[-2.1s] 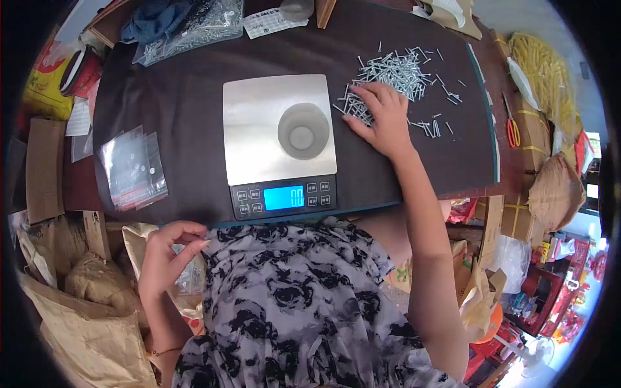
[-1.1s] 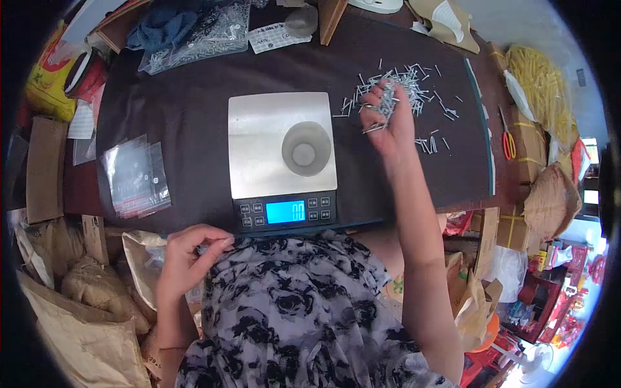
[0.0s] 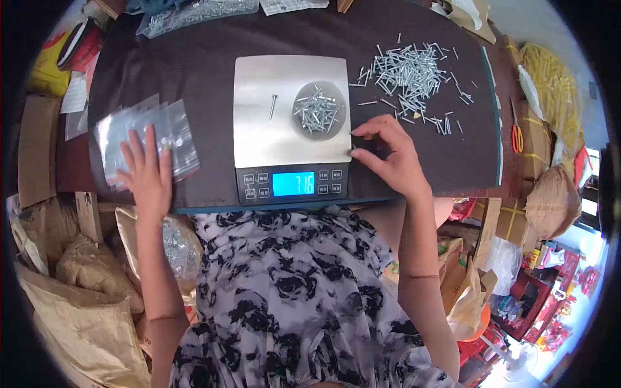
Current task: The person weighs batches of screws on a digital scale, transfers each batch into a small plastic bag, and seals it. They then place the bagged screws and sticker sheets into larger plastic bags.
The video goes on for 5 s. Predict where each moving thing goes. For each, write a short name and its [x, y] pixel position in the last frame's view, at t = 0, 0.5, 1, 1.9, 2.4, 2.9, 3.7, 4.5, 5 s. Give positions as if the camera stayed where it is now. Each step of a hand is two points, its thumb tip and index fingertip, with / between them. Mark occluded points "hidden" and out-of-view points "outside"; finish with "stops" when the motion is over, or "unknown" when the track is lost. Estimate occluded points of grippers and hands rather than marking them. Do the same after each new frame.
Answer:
small clear zip bag: [179, 139] [187, 138] [187, 138] [187, 135] [185, 135] [188, 141] [253, 207] [306, 250] [282, 215]
left hand: [163, 153]/[148, 128] [278, 121]/[270, 111] [311, 177]/[310, 171] [190, 184]/[186, 173] [187, 174]/[189, 161] [191, 172]/[190, 165] [257, 243]/[255, 235] [311, 278]/[301, 270] [277, 239]/[249, 238]
right hand: [355, 154]/[359, 133] [372, 144]/[371, 134] [348, 149]/[322, 152] [329, 108]/[332, 88] [412, 89]/[409, 81] [409, 95]/[410, 89] [357, 151]/[342, 147] [313, 256]/[324, 253] [364, 127]/[382, 101]

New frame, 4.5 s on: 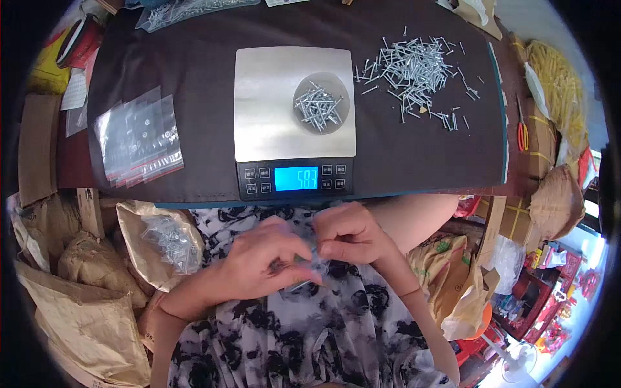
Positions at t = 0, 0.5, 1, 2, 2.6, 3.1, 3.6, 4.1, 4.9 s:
small clear zip bag: [309, 247] [284, 211] [282, 189] [286, 168] [286, 202] [287, 208] [180, 251] stops
handful of silver screws: [318, 106] [318, 106] [323, 106] [287, 172] [286, 191] [286, 204] [176, 245] hidden hidden
handful of silver screws: hidden hidden hidden hidden hidden hidden hidden [426, 66] [311, 118]
left hand: [313, 277]/[303, 269] [278, 236]/[249, 235] [281, 225]/[265, 223] [264, 199]/[272, 187] [287, 213]/[289, 202] [263, 228]/[237, 226] [157, 234]/[156, 226] [176, 207]/[176, 199] [191, 206]/[192, 201]
right hand: [315, 254]/[327, 251] [369, 120]/[388, 94] [308, 134]/[350, 75] [327, 144]/[336, 94] [306, 216]/[324, 207] [313, 242]/[333, 225] [437, 50]/[444, 47] [419, 67]/[419, 57] [314, 126]/[305, 112]

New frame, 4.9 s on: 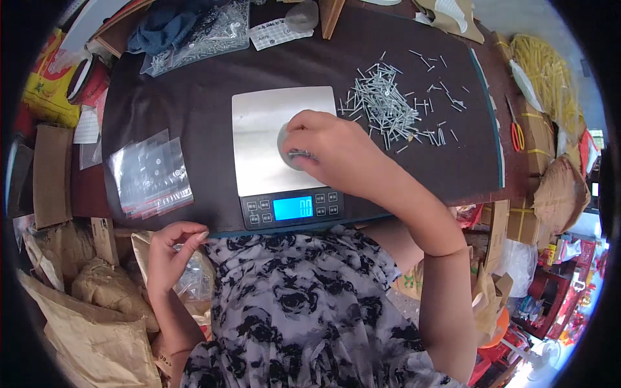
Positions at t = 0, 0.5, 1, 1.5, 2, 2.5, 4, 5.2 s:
small translucent plastic cup: [296, 147] [296, 147] [296, 147] [296, 147] [296, 147] [296, 147] [304, 162] [300, 150]
small clear zip bag: [167, 176] [166, 171] [193, 170] [207, 194] [214, 191] [225, 225] [273, 209] [280, 235]
left hand: [202, 235]/[202, 230] [178, 216]/[184, 197] [196, 204]/[196, 194] [181, 212]/[185, 203] [192, 212]/[195, 204] [224, 232]/[214, 233] [267, 227]/[265, 223] [279, 240]/[280, 226]
right hand: [301, 161]/[292, 150] [390, 149]/[389, 139] [381, 151]/[382, 141] [350, 154]/[344, 136] [320, 141]/[320, 130] [335, 146]/[341, 138] [304, 187]/[305, 138] [301, 231]/[304, 226]

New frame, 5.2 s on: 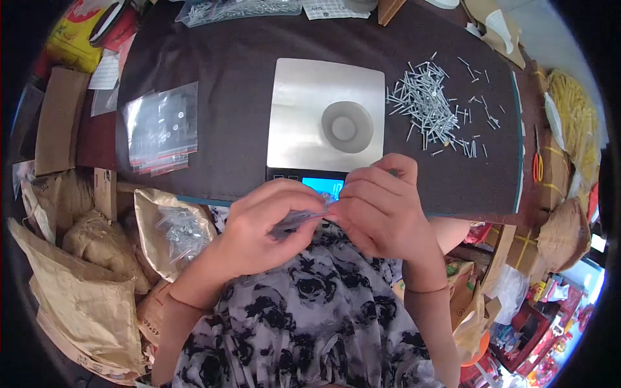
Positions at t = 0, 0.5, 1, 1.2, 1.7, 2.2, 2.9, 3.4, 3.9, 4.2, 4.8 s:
small clear zip bag: [303, 216] [304, 223] [188, 239] [188, 239] hidden hidden hidden hidden hidden hidden hidden
small clear zip bag: hidden hidden [171, 121] [171, 121] hidden hidden [234, 107] [235, 117] [228, 124] stops
stack of clear zip bags: [162, 128] [162, 128] [162, 128] [162, 128] [168, 127] [179, 124] stops
handful of silver screws: hidden [307, 224] [190, 242] hidden hidden hidden hidden hidden hidden hidden hidden
handful of silver screws: hidden hidden hidden [423, 101] [450, 96] [346, 130] stops
left hand: [312, 223]/[317, 209] [279, 231]/[271, 227] [161, 235]/[160, 228] [149, 161]/[147, 136] unknown
right hand: [338, 217]/[344, 214] [330, 252]/[359, 240] [422, 120]/[433, 89] [422, 118]/[424, 89] [449, 97]/[448, 87] [346, 130]/[340, 117] [428, 108]/[429, 100] [434, 112]/[435, 103] [439, 111]/[440, 105] [437, 113]/[441, 107] [433, 112]/[436, 108]

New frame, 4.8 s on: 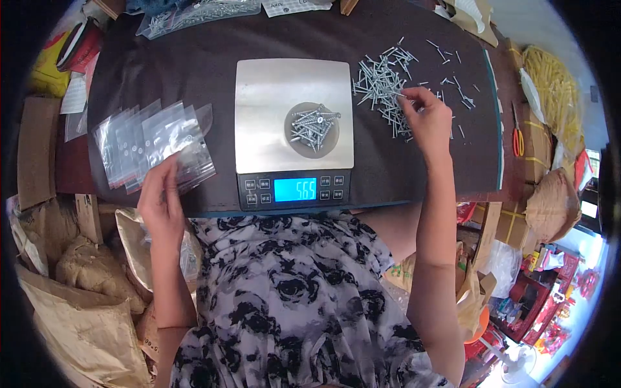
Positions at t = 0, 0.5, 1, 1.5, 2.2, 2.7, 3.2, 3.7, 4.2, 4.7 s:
small translucent plastic cup: [311, 130] [311, 130] [311, 130] [311, 130] [311, 130] [324, 142] [337, 133] [317, 132] stops
small clear zip bag: [192, 134] [203, 155] [257, 197] [316, 262] [315, 273] [288, 190] [291, 183] [305, 221] [301, 235] [271, 230]
handful of silver screws: [313, 128] [313, 128] [313, 128] [313, 128] [313, 128] [318, 137] [286, 186] [297, 221] [279, 223] [263, 224]
left hand: [171, 170]/[174, 158] [166, 181]/[173, 161] [238, 213]/[241, 194] [301, 286]/[295, 272] [279, 296]/[271, 296] [275, 219]/[276, 212] [282, 213]/[288, 208] [278, 236]/[280, 231] [295, 250]/[297, 245] [226, 249]/[224, 244]
right hand: [403, 97]/[406, 94] [402, 100]/[407, 98] [329, 174]/[328, 143] [334, 263]/[345, 257] [341, 228]/[336, 200] [316, 174]/[328, 112] [333, 160]/[336, 110] [335, 213]/[342, 210] [308, 258]/[319, 248] [369, 176]/[369, 146]

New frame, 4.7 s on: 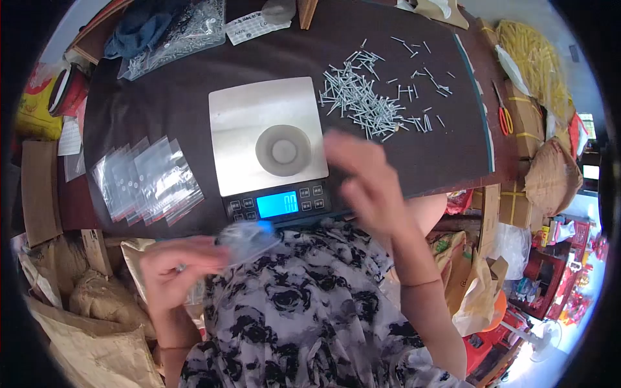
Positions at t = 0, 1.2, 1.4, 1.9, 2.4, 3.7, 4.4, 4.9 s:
small clear zip bag: hidden hidden hidden hidden hidden [169, 180] [189, 172] [186, 170]
handful of silver screws: hidden hidden hidden hidden [376, 92] [281, 134] stops
left hand: [213, 264]/[212, 260] [175, 194]/[175, 174] [175, 193]/[175, 173] [175, 194]/[175, 173] [175, 195]/[174, 175] [287, 165]/[253, 95] [181, 206]/[181, 200] [172, 209]/[175, 194]
right hand: [336, 182]/[330, 153] [419, 67]/[415, 55] [425, 46]/[428, 39] [358, 98]/[353, 68] [376, 101]/[376, 80] [315, 114]/[304, 98] [318, 143]/[324, 132] [334, 135]/[326, 114]

